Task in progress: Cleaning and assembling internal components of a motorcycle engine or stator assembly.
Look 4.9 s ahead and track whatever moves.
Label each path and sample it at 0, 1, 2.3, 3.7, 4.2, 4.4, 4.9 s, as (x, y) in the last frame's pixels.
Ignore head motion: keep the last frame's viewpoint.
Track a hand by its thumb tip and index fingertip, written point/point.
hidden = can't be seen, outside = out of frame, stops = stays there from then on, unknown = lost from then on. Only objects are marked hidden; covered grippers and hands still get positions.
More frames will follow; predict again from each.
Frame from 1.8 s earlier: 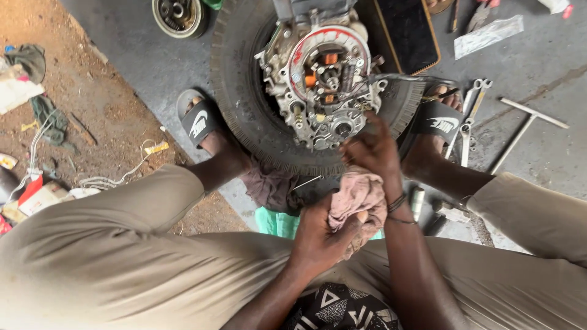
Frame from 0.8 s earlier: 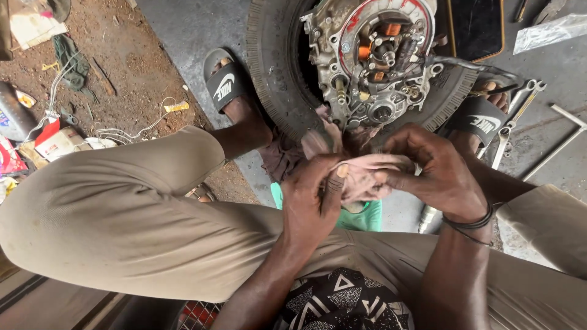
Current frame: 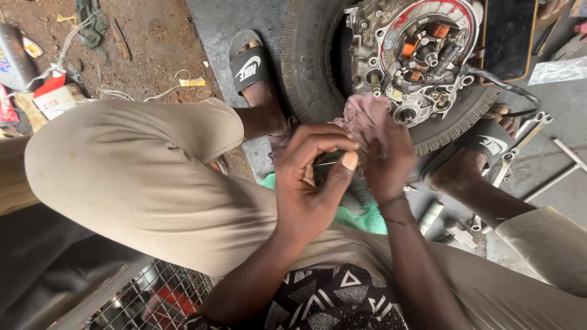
pink cloth rag: (367, 119) (379, 129) (373, 138) (330, 141) (345, 144) (353, 141) (359, 139)
orange-handled pliers: (408, 187) (408, 187) (408, 187) (392, 175) (384, 175) (386, 182) (443, 141)
left hand: (356, 157)/(354, 146) (284, 246)/(288, 210) (370, 160)/(374, 141) (330, 147)/(311, 123) (346, 155)/(330, 134) (345, 150)/(333, 133) (351, 144)/(344, 138)
right hand: (374, 136)/(384, 114) (383, 132)/(401, 108) (369, 178)/(367, 172) (398, 176)/(399, 172) (388, 168)/(394, 167) (388, 188)/(393, 187) (422, 153)/(417, 142)

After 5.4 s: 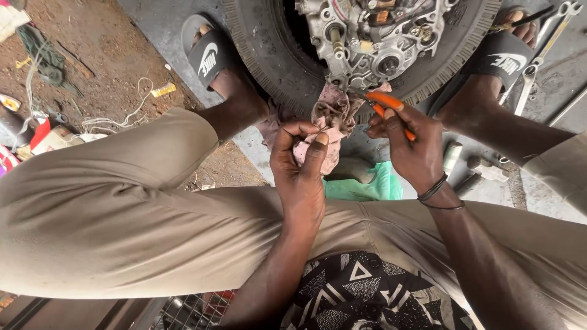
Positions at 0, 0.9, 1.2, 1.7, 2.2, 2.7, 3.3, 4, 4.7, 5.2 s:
pink cloth rag: (328, 128) (325, 128) (322, 128) (327, 112) (329, 112) (315, 114) (319, 113) stops
orange-handled pliers: (383, 106) (354, 121) (375, 118) (398, 125) (406, 128) (354, 114) (372, 97) (369, 94) (390, 87) (355, 102)
left hand: (324, 139)/(314, 134) (326, 140)/(317, 135) (316, 136)/(305, 133) (326, 139)/(324, 125) (334, 160)/(338, 128) (340, 161)/(339, 136) (341, 165)/(346, 138) (347, 168)/(351, 146) stops
right hand: (388, 112)/(375, 97) (368, 125)/(362, 105) (384, 118)/(379, 100) (406, 140)/(387, 132) (418, 125)/(400, 111) (368, 114)/(360, 100) (383, 104)/(368, 91) (381, 101)/(367, 91) (398, 101)/(383, 90) (372, 106)/(364, 93)

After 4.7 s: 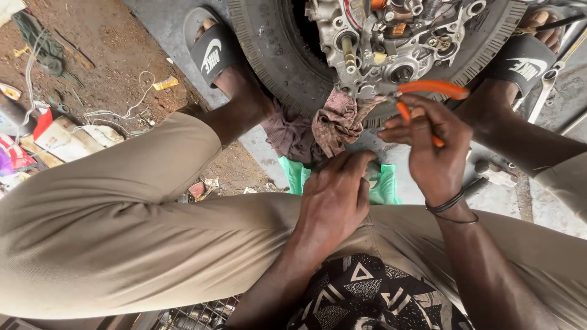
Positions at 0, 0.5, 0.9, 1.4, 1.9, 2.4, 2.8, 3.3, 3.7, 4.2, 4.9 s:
pink cloth rag: (339, 121) (335, 122) (334, 124) (334, 127) (341, 128) (366, 134) (371, 176) (424, 92) (413, 93) (412, 86) (409, 90)
orange-handled pliers: (411, 99) (371, 116) (362, 119) (430, 119) (470, 117) (412, 138) (409, 159) stops
left hand: (360, 179)/(368, 157) (362, 179)/(368, 157) (359, 181)/(364, 159) (333, 156)/(337, 132) (349, 162)/(358, 133) (372, 180)/(383, 142) (339, 172)/(342, 141) (383, 173)/(370, 131) (393, 184)/(380, 137) (403, 190)/(394, 141) (403, 178)/(393, 136)
right hand: (417, 110)/(401, 98) (390, 116)/(382, 101) (386, 124)/(377, 106) (443, 130)/(420, 125) (479, 132)/(457, 124) (396, 157)/(398, 141) (397, 194)/(398, 186) (451, 94)/(452, 77) (423, 94)/(436, 66) (407, 101)/(450, 55) (391, 120)/(397, 89)

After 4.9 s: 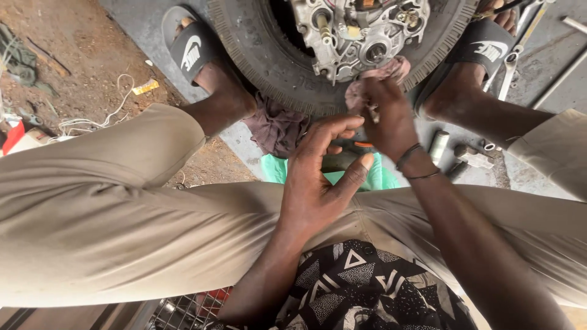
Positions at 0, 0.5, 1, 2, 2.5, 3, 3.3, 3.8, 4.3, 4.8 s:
pink cloth rag: (376, 79) (368, 77) (369, 88) (356, 88) (347, 142) (325, 145) (326, 150) (344, 137) (351, 147) (316, 121)
left hand: (371, 159)/(358, 120) (384, 173)/(370, 127) (359, 156)/(348, 124) (359, 156)/(349, 125) (340, 156)/(331, 137) (314, 146)/(304, 147) (312, 147)/(312, 135) (322, 159)/(307, 156) (321, 165)/(317, 143) (325, 167)/(321, 157)
right hand: (361, 110)/(365, 79) (347, 114)/(346, 87) (362, 103)/(365, 82) (343, 120)/(340, 100) (349, 139)/(350, 123) (345, 164)/(340, 137) (348, 145)/(342, 136) (362, 111)/(363, 110) (372, 128)/(372, 131) (327, 175)/(322, 146)

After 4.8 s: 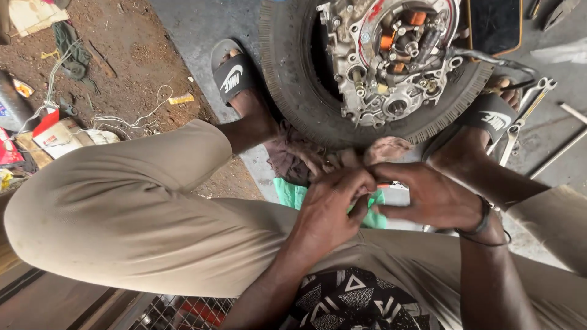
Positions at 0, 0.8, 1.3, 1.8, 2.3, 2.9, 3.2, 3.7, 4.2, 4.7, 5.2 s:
pink cloth rag: (367, 156) (355, 142) (391, 181) (383, 139) (379, 137) (364, 159) (383, 168) (383, 164) (367, 152) (361, 186) (357, 181)
small dark metal part: hidden hidden hidden hidden hidden hidden hidden hidden (467, 112) (414, 161) (370, 174)
left hand: (367, 198)/(366, 188) (374, 194)/(363, 158) (357, 181)/(359, 156) (390, 203)/(381, 174) (399, 202)/(391, 171) (379, 183)/(371, 145) (388, 205)/(385, 193) (389, 199)/(373, 192) (372, 181)/(359, 180) (337, 196)/(345, 187) (357, 190)/(354, 158)
right hand: (372, 205)/(370, 179) (392, 137)/(398, 117) (391, 206)/(382, 190) (389, 142)/(400, 116) (379, 142)/(393, 120) (380, 178)/(371, 170) (430, 122)/(423, 119) (477, 96)/(468, 84) (486, 110)/(475, 96) (433, 166)/(430, 160) (367, 188)/(373, 179)

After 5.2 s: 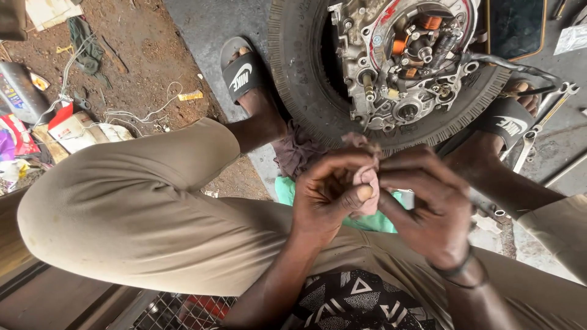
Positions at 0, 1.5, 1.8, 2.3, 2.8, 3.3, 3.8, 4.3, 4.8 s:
small dark metal part: (378, 174) (369, 163) hidden hidden hidden (359, 168) (363, 167) (366, 168) (369, 168)
left hand: (366, 192)/(363, 159) (353, 179)/(356, 161) (355, 179)/(359, 162) (360, 184)/(357, 162) (357, 182)/(353, 167) (352, 179)/(350, 158) (356, 185)/(350, 156) (356, 189)/(333, 144) (354, 189)/(340, 152)
right hand: (375, 189)/(381, 180) (375, 174)/(373, 152) (363, 191)/(365, 163) (369, 189)/(370, 165) (359, 196)/(368, 166) (367, 188)/(369, 163) (371, 185)/(369, 161) (376, 187)/(377, 164) (371, 192)/(376, 168)

